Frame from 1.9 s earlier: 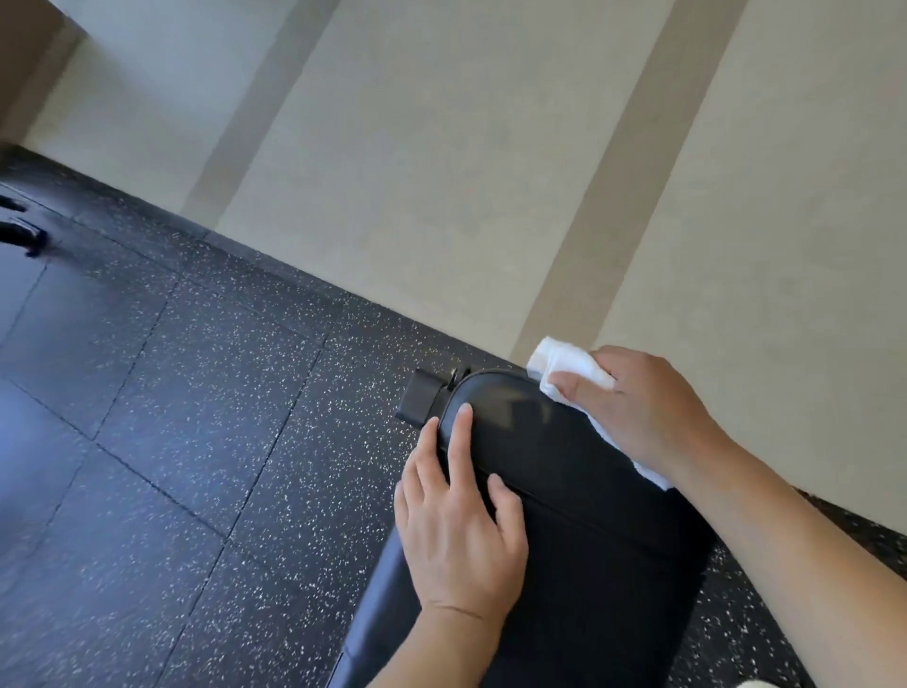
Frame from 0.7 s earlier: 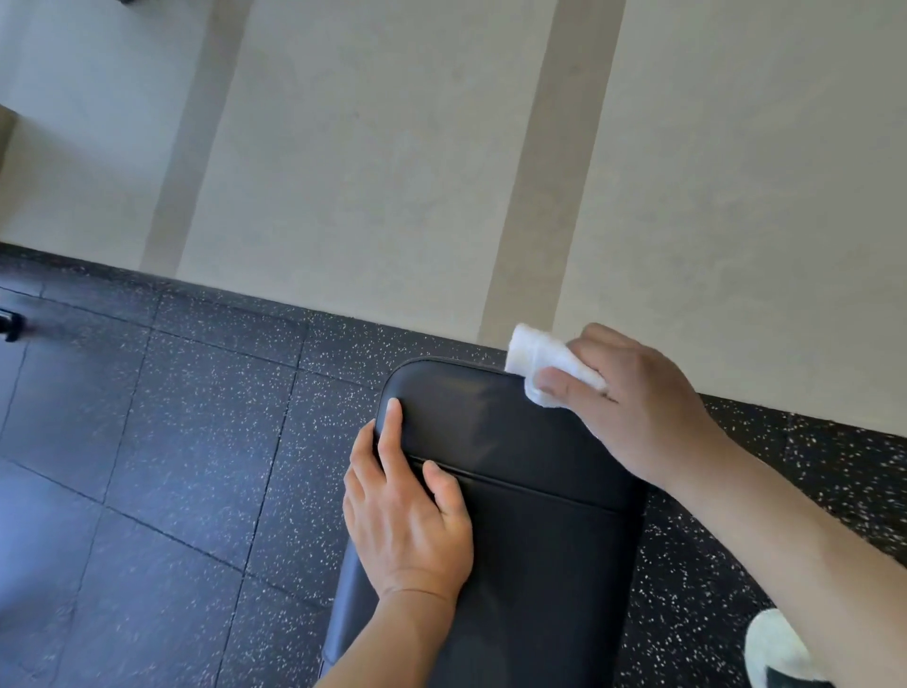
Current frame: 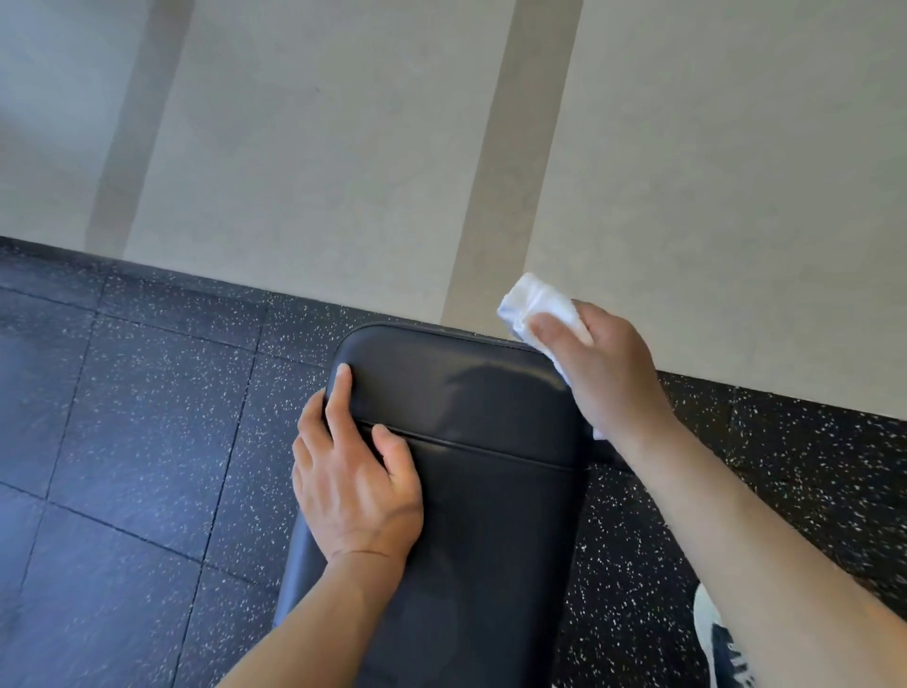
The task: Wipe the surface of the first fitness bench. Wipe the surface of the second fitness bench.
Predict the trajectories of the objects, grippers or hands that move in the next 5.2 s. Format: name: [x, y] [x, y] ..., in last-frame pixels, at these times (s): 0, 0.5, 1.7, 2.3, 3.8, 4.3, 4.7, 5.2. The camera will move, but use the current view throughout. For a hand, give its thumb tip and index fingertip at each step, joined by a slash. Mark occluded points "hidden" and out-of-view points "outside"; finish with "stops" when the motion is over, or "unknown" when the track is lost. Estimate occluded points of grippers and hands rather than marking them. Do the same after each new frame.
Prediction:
white cleaning wipe: [544, 314] [486, 314] outside [331, 660] hidden hidden hidden hidden
left hand: [380, 429]/[341, 373] [378, 431]/[339, 376] [282, 655]/[290, 612] [284, 656]/[290, 613] unknown
right hand: [537, 318]/[557, 350] [499, 338]/[502, 330] outside/[364, 673] [350, 678]/[335, 641] unknown

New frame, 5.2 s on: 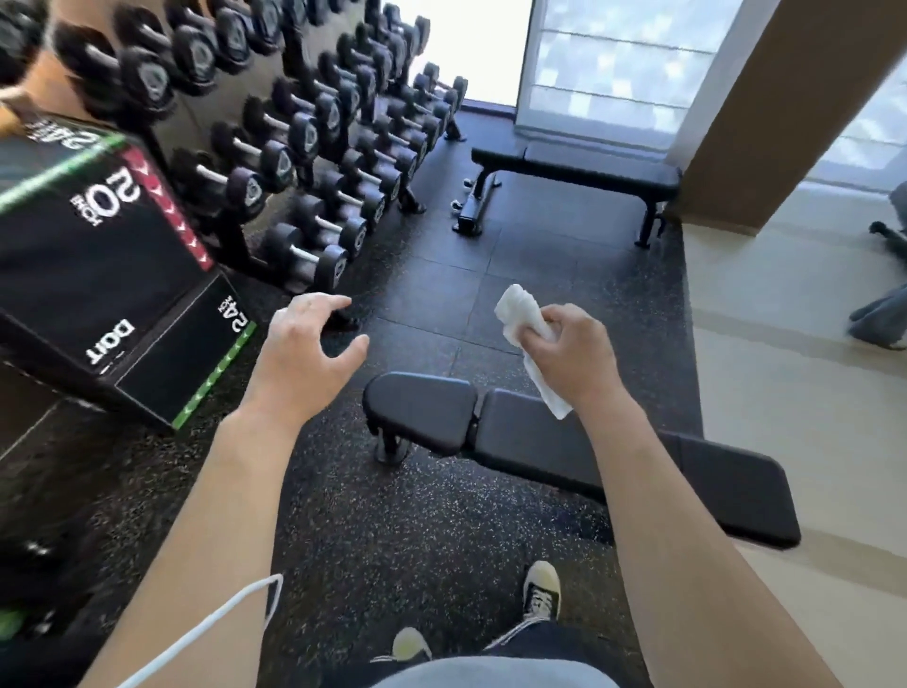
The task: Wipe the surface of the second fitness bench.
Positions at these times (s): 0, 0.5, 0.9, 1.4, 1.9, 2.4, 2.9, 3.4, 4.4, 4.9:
white cleaning wipe: [527, 329] [445, 301] [434, 227] [383, 164] [298, 136] [251, 110] [304, 90] [361, 51] [416, 20] [487, 16]
left hand: [361, 342]/[346, 307] [284, 334]/[266, 301] [305, 241]/[291, 213] [272, 165]/[258, 140] [206, 132]/[201, 110] [176, 111]/[177, 95] [247, 80]/[250, 65] [303, 46]/[306, 33] [379, 9]/outside [450, 5]/outside
right hand: [526, 327]/[532, 334] [446, 302]/[454, 315] [432, 222]/[443, 239] [381, 158]/[390, 168] [295, 133]/[309, 139] [251, 116]/[264, 110] [304, 96]/[316, 92] [361, 54]/[370, 54] [414, 17]/[420, 26] [486, 12]/[492, 22]

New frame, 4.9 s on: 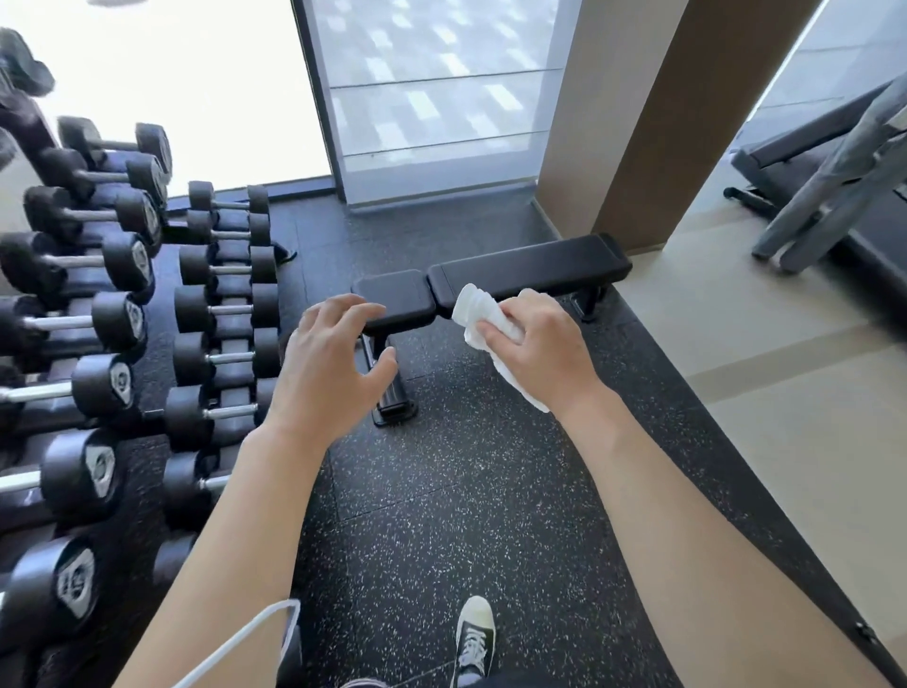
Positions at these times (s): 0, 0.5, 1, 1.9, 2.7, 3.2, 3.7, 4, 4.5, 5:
white cleaning wipe: [486, 323] [450, 238] [359, 133] [349, 104] [340, 196] [353, 263] [364, 311] [359, 295] [370, 315] [353, 277]
left hand: [390, 349]/[381, 311] [364, 268]/[352, 238] [294, 150]/[279, 113] [288, 114]/[271, 95] [291, 202]/[285, 191] [342, 277]/[332, 267] [370, 329]/[355, 312] [373, 330]/[357, 311] [367, 330]/[353, 309] [352, 328]/[353, 307]
right hand: [488, 323]/[502, 331] [451, 237]/[462, 246] [355, 131]/[369, 138] [347, 101]/[353, 104] [339, 194]/[342, 195] [354, 264]/[358, 263] [370, 314]/[365, 309] [362, 300]/[362, 293] [374, 317]/[372, 314] [354, 281]/[358, 279]

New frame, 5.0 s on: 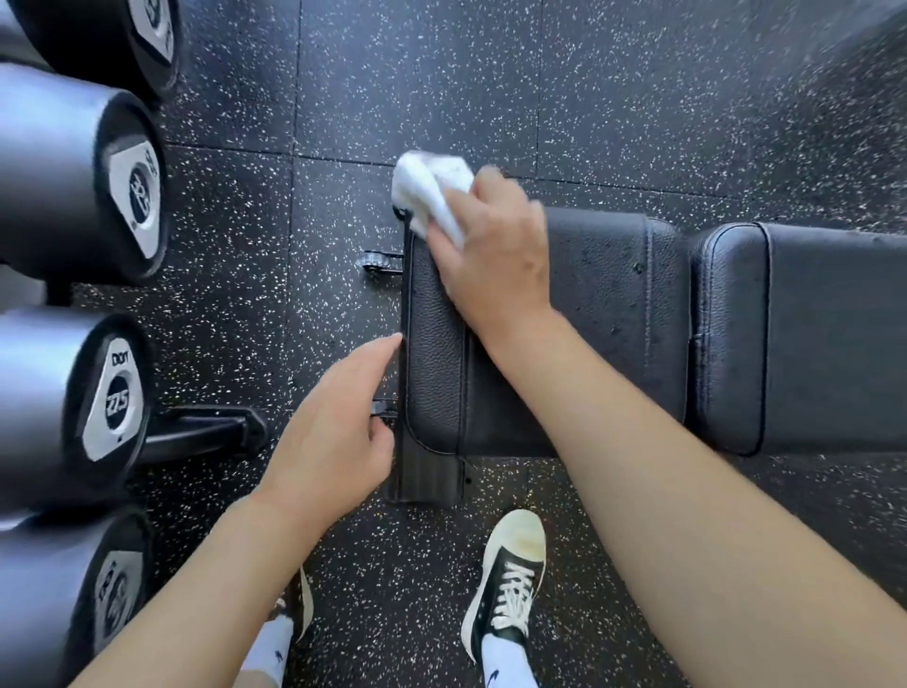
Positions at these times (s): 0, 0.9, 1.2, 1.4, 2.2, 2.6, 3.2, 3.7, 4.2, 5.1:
white cleaning wipe: [432, 193] [516, 218] [652, 213] [484, 184] [659, 192] [652, 311] [595, 190] [630, 281] [535, 377] [605, 186]
left hand: [373, 420]/[396, 331] [467, 258]/[452, 207] [469, 263]/[448, 209] [476, 254]/[444, 212] [469, 265]/[444, 208] stops
right hand: [429, 220]/[447, 202] [524, 240]/[535, 245] [645, 226]/[656, 240] [494, 215]/[507, 213] [661, 206]/[658, 218] [658, 332]/[670, 308] [601, 213]/[601, 194] [636, 300]/[643, 278] [548, 406]/[548, 369] [610, 194]/[625, 224]

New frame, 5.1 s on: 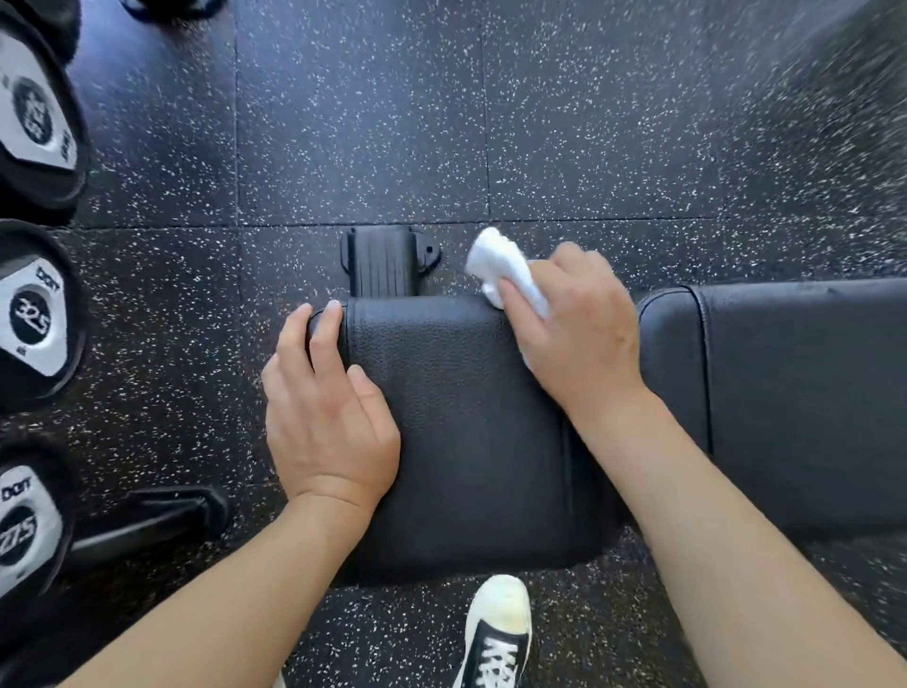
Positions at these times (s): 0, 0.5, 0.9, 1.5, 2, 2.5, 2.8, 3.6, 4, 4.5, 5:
white cleaning wipe: [503, 270] [335, 279] [498, 270] [405, 269] [244, 405] [249, 371] [265, 527] [471, 485] [538, 292] [558, 467] [497, 550]
left hand: [353, 371]/[328, 310] [357, 376]/[330, 319] [353, 376]/[326, 318] [362, 379]/[330, 321] [342, 587]/[330, 505] [328, 646]/[317, 549] [262, 662]/[290, 610] [421, 411]/[452, 363] [454, 391]/[485, 317] [455, 388]/[485, 317] [470, 404]/[489, 326]
right hand: [506, 281]/[533, 307] [342, 280]/[382, 297] [503, 262]/[541, 290] [407, 260]/[453, 292] [250, 413]/[280, 413] [237, 378]/[284, 360] [277, 562]/[296, 524] [482, 506]/[483, 466] [544, 321]/[551, 296] [563, 498]/[582, 470] [459, 562]/[484, 564]

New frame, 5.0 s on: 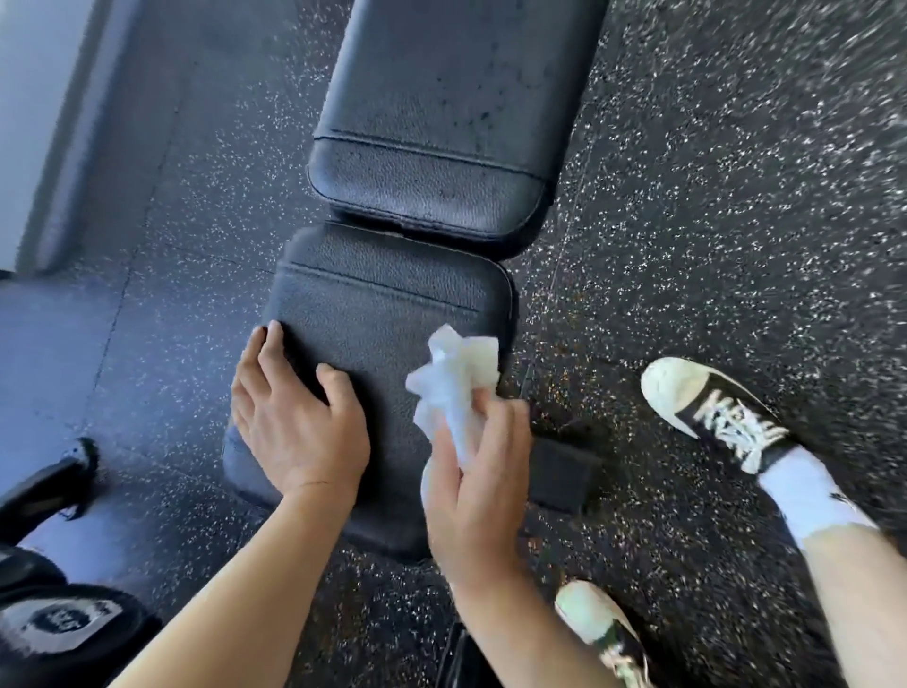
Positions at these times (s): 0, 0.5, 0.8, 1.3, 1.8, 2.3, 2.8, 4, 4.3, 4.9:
white cleaning wipe: [453, 387] [518, 282] [480, 441] [323, 263] [364, 311] [280, 296] [261, 301] [309, 163] [467, 205] [310, 160]
left hand: [321, 367]/[272, 328] [319, 369]/[272, 331] [320, 368]/[270, 332] [320, 369]/[268, 330] [324, 371]/[270, 333] [323, 368]/[273, 337] [327, 371]/[271, 341] [355, 258]/[305, 256] stops
right hand: [449, 426]/[460, 404] [517, 283]/[523, 293] [464, 451]/[474, 433] [327, 279]/[358, 275] [367, 315]/[387, 304] [306, 293]/[296, 285] [257, 312]/[259, 278] [308, 165]/[308, 153] [481, 206]/[452, 201] [316, 167]/[321, 148]

